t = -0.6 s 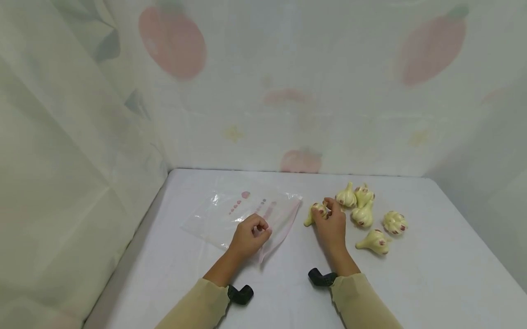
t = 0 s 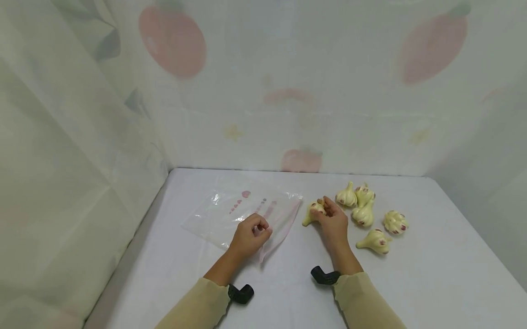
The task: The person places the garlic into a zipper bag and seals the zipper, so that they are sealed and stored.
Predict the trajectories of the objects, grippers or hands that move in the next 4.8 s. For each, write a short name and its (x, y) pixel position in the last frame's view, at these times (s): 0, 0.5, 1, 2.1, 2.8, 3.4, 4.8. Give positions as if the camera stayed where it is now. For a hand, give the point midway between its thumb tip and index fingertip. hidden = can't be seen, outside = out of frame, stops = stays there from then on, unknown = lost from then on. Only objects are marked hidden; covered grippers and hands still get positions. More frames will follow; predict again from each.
garlic bulb: (315, 212) (310, 212) (308, 212) (290, 219) (285, 223) (279, 222) (275, 216)
right hand: (313, 204) (309, 207) (306, 210) (286, 222) (285, 222) (280, 226) (282, 220)

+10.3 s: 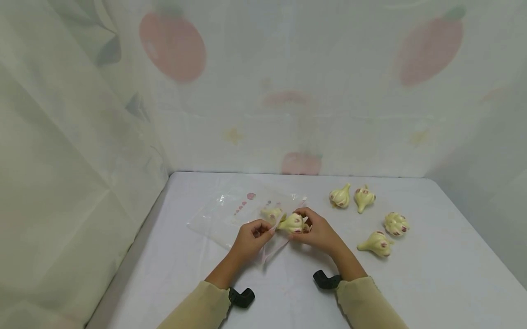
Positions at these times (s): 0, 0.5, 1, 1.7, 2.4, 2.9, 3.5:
garlic bulb: (294, 223) (291, 222) (284, 225) (275, 220) (272, 216) stops
right hand: (285, 226) (283, 224) (281, 228) (277, 229) (277, 228) (294, 217) (337, 204)

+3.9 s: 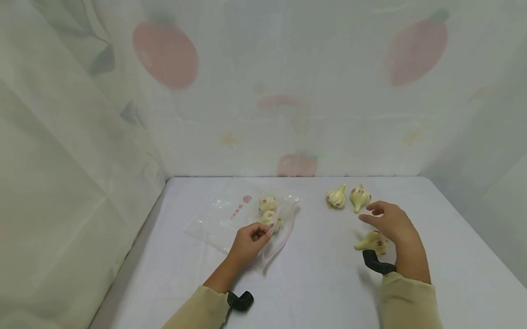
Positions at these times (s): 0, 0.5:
right hand: (358, 213) (358, 228)

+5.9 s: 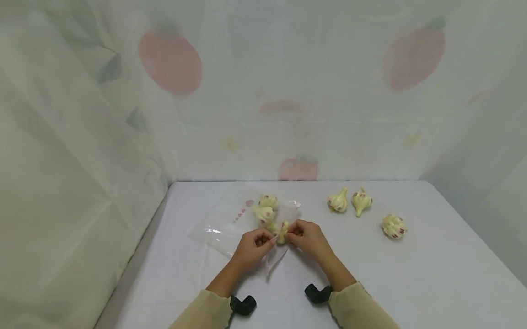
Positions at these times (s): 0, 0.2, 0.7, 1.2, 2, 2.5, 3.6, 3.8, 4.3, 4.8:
garlic bulb: (282, 232) (279, 232) (270, 229) stops
garlic bulb: (338, 202) (338, 202) (338, 202) (338, 202) (336, 201) (332, 205) (327, 213) (323, 214) (315, 214) (317, 214)
right hand: (281, 236) (280, 234) (276, 231) (300, 214) (328, 201) (320, 207) (320, 212) (319, 214) (308, 215) (308, 216)

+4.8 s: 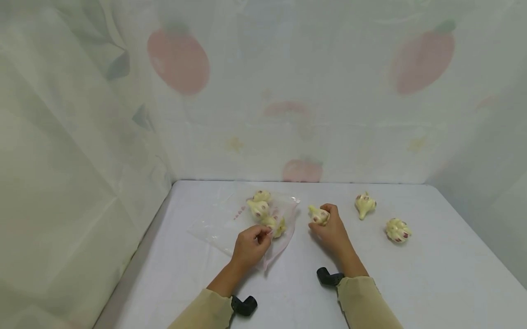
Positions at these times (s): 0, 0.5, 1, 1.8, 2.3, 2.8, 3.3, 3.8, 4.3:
garlic bulb: (319, 216) (305, 226) (298, 231) (294, 228) (290, 229) (287, 229) (278, 225) stops
right hand: (311, 217) (299, 223) (290, 229) (283, 230) (282, 229) (286, 232) (281, 231) (278, 231) (288, 222)

